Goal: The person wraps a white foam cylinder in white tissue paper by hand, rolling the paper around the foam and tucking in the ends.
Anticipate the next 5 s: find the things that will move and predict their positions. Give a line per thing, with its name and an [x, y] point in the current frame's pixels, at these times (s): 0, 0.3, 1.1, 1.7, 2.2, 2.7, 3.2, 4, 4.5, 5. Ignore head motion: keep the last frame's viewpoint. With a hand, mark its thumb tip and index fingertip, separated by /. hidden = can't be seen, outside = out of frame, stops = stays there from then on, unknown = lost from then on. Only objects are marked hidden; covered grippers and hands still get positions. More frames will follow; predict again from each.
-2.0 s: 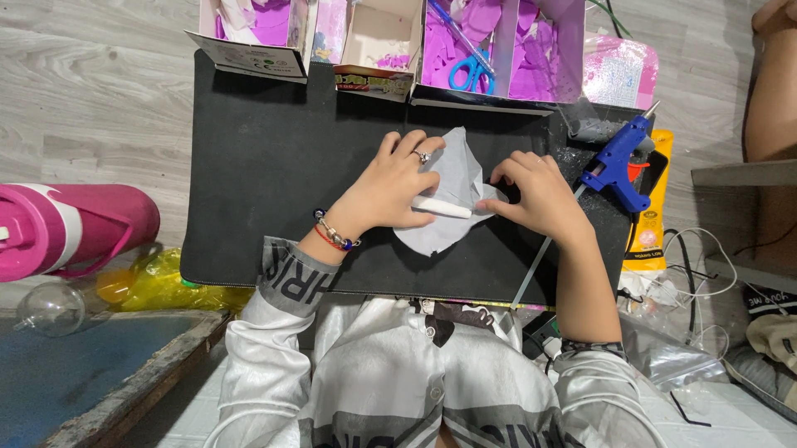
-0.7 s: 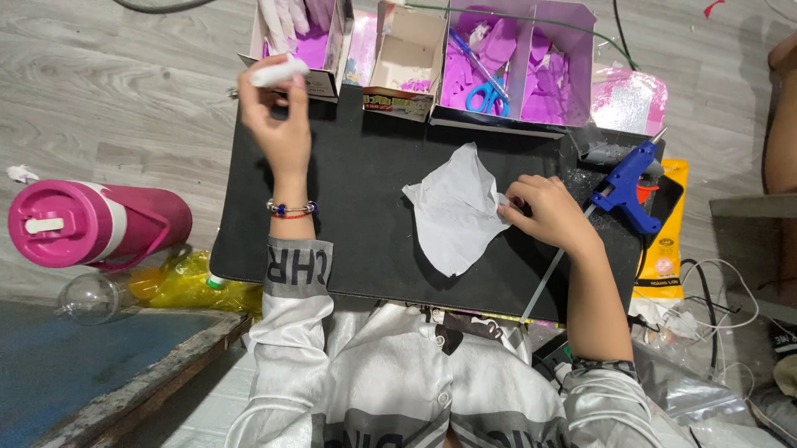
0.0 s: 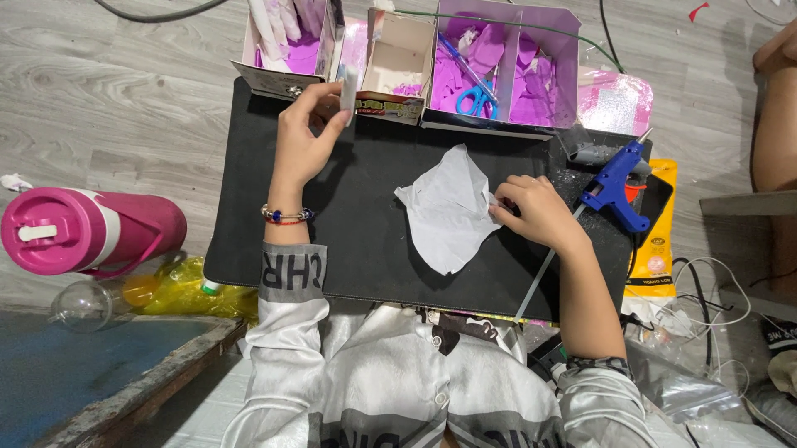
white foam cylinder: [349, 95] [370, 132] [359, 128] [345, 130] stops
white tissue paper sheet: [448, 209] [448, 209] [448, 209] [451, 206] [452, 185] [445, 190] [444, 187] [447, 209] [448, 209] [439, 200]
left hand: [347, 113]/[344, 87] [360, 148]/[363, 125] [346, 143]/[349, 128] [428, 192]/[398, 178] [407, 173]/[401, 165] [399, 174]/[414, 143] [426, 226]/[431, 211] [463, 275]/[457, 263] [444, 163]/[443, 156] [424, 144]/[415, 145]
right hand: [493, 210]/[498, 207] [493, 208]/[499, 207] [492, 202]/[497, 201] [492, 197]/[496, 197] [510, 188]/[509, 190] [504, 195]/[504, 176] [501, 173]/[507, 160] [509, 165]/[510, 158] [502, 186]/[503, 180] [508, 168]/[510, 169]

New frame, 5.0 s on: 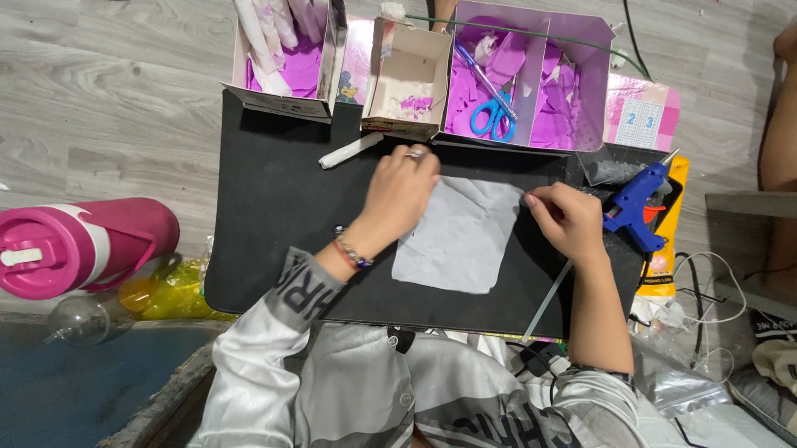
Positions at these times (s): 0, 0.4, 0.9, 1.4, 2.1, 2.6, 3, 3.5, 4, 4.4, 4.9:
white foam cylinder: [351, 151] [351, 151] [351, 151] [351, 151] [351, 151] [351, 151] [351, 151] [351, 151] [355, 149] [446, 231] [447, 225]
white tissue paper sheet: [456, 234] [422, 222] [419, 221] [453, 231] [452, 230] [423, 212] [422, 211] [431, 237] [430, 235] [452, 224] [449, 226]
left hand: [440, 174]/[430, 173] [332, 207]/[329, 195] [334, 185]/[329, 179] [338, 206]/[334, 200] [382, 212]/[376, 212] [410, 275]/[405, 266] [395, 275]/[393, 274] [351, 266]/[346, 266] [340, 165]/[335, 156] [431, 233]/[428, 228] [398, 247]/[389, 245]
right hand: [528, 196]/[531, 196] [529, 195]/[532, 193] [489, 240]/[488, 240] [527, 254]/[517, 227] [511, 221]/[512, 211] [490, 252]/[489, 245] [475, 256]/[479, 254] [478, 284]/[478, 272] [489, 213]/[496, 216] [509, 196]/[515, 191] [502, 231]/[512, 229]

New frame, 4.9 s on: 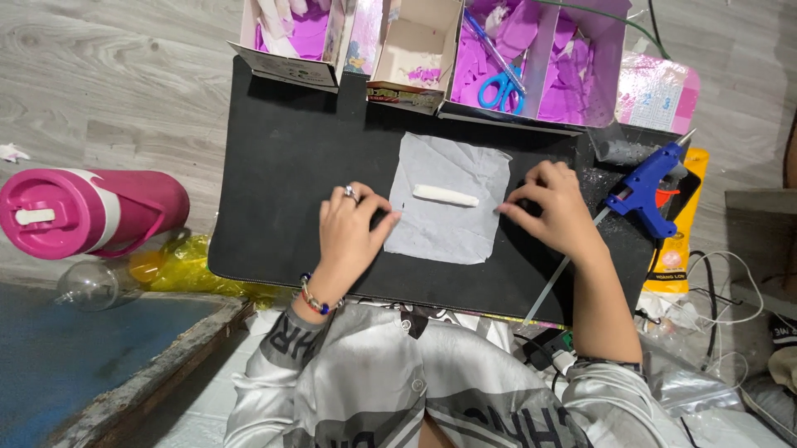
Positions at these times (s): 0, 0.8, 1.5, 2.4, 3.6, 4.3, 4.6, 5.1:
white tissue paper sheet: [448, 199] [447, 196] [456, 173] [454, 170] [448, 170] stops
left hand: [396, 217]/[386, 214] [422, 258]/[413, 239] [409, 179]/[394, 180] [436, 199]/[432, 187] [411, 190]/[408, 189] stops
right hand: [503, 204]/[512, 203] [470, 250]/[480, 248] [497, 190]/[513, 195] [480, 200]/[485, 194] [477, 198]/[477, 194] [477, 195]/[480, 193] [477, 195]/[480, 190] [475, 197]/[478, 196]

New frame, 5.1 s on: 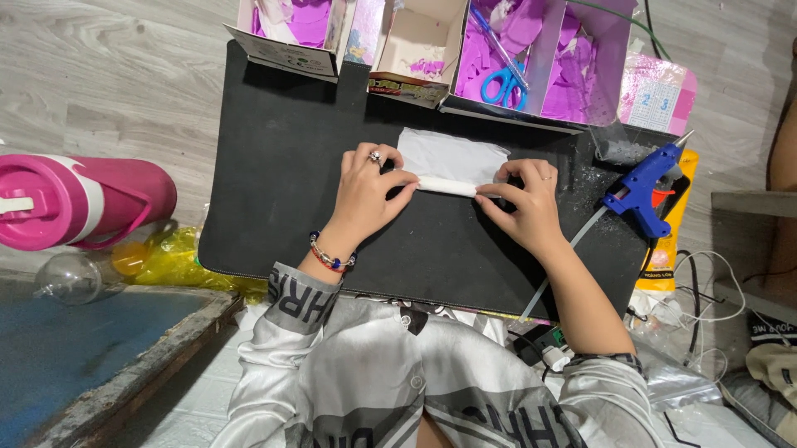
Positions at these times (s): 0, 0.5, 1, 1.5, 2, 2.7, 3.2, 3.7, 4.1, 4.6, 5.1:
white tissue paper sheet: [451, 164] [452, 165] [451, 164] [450, 164] [455, 166] [458, 165] [451, 164] [462, 165] [466, 169] [463, 169] [467, 174]
left hand: [414, 184]/[411, 184] [413, 183]/[408, 185] [414, 183]/[411, 185] [413, 183]/[388, 164] [413, 183]/[407, 188] [421, 176]/[417, 163] [413, 188]/[386, 179] [429, 187]/[427, 183] [428, 195]/[444, 180] [433, 189]/[420, 174] [435, 191]/[430, 185]

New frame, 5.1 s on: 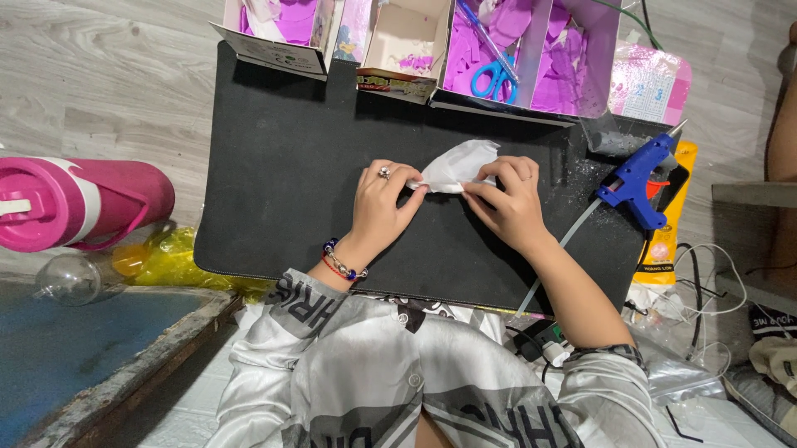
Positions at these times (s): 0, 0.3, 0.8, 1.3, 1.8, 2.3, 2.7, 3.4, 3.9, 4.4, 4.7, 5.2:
white tissue paper sheet: [457, 168] [451, 150] [464, 165] [471, 171] [484, 160] [489, 149] [485, 150] [469, 164] [475, 165] [473, 181] [484, 156] [479, 172]
left hand: [424, 185]/[419, 180] [414, 184]/[405, 161] [422, 198]/[414, 160] [436, 202]/[435, 185] [453, 189]/[456, 154] [461, 183]/[459, 151] [462, 185]/[460, 157] [461, 186]/[464, 156] [456, 188]/[461, 163] [452, 188]/[467, 169] [459, 182]/[464, 152] [451, 181]/[460, 162]
right hand: [466, 188]/[467, 187] [497, 186]/[507, 167] [479, 193]/[475, 201] [490, 182]/[490, 187] [501, 174]/[504, 170] [507, 179]/[490, 181] [510, 176]/[500, 166] [502, 180]/[482, 165] [489, 183]/[488, 170] [487, 183]/[484, 177] [495, 177]/[497, 177] [485, 194]/[485, 189]

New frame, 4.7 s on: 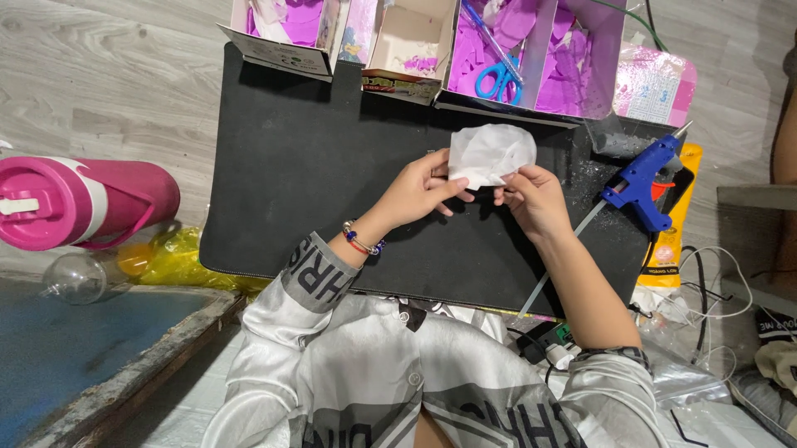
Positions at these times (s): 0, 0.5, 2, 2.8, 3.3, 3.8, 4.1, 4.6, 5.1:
white tissue paper sheet: [491, 156] [485, 171] [482, 184] [482, 183] [477, 178] [484, 176] [489, 179] [482, 181] [485, 176]
left hand: [466, 181]/[470, 152] [458, 180]/[467, 161] [457, 184]/[466, 186] [460, 180]/[461, 186] [454, 174]/[453, 178] [459, 178]/[463, 178] [460, 187]/[468, 187] [454, 181]/[466, 186] [463, 184]/[464, 171]
right hand: [501, 177]/[503, 177] [490, 194]/[490, 189] [501, 178]/[494, 160] [501, 180]/[487, 165] [493, 185]/[487, 164] [503, 175]/[496, 165] [509, 175]/[504, 164] [513, 176]/[501, 179] [498, 183]/[499, 165]

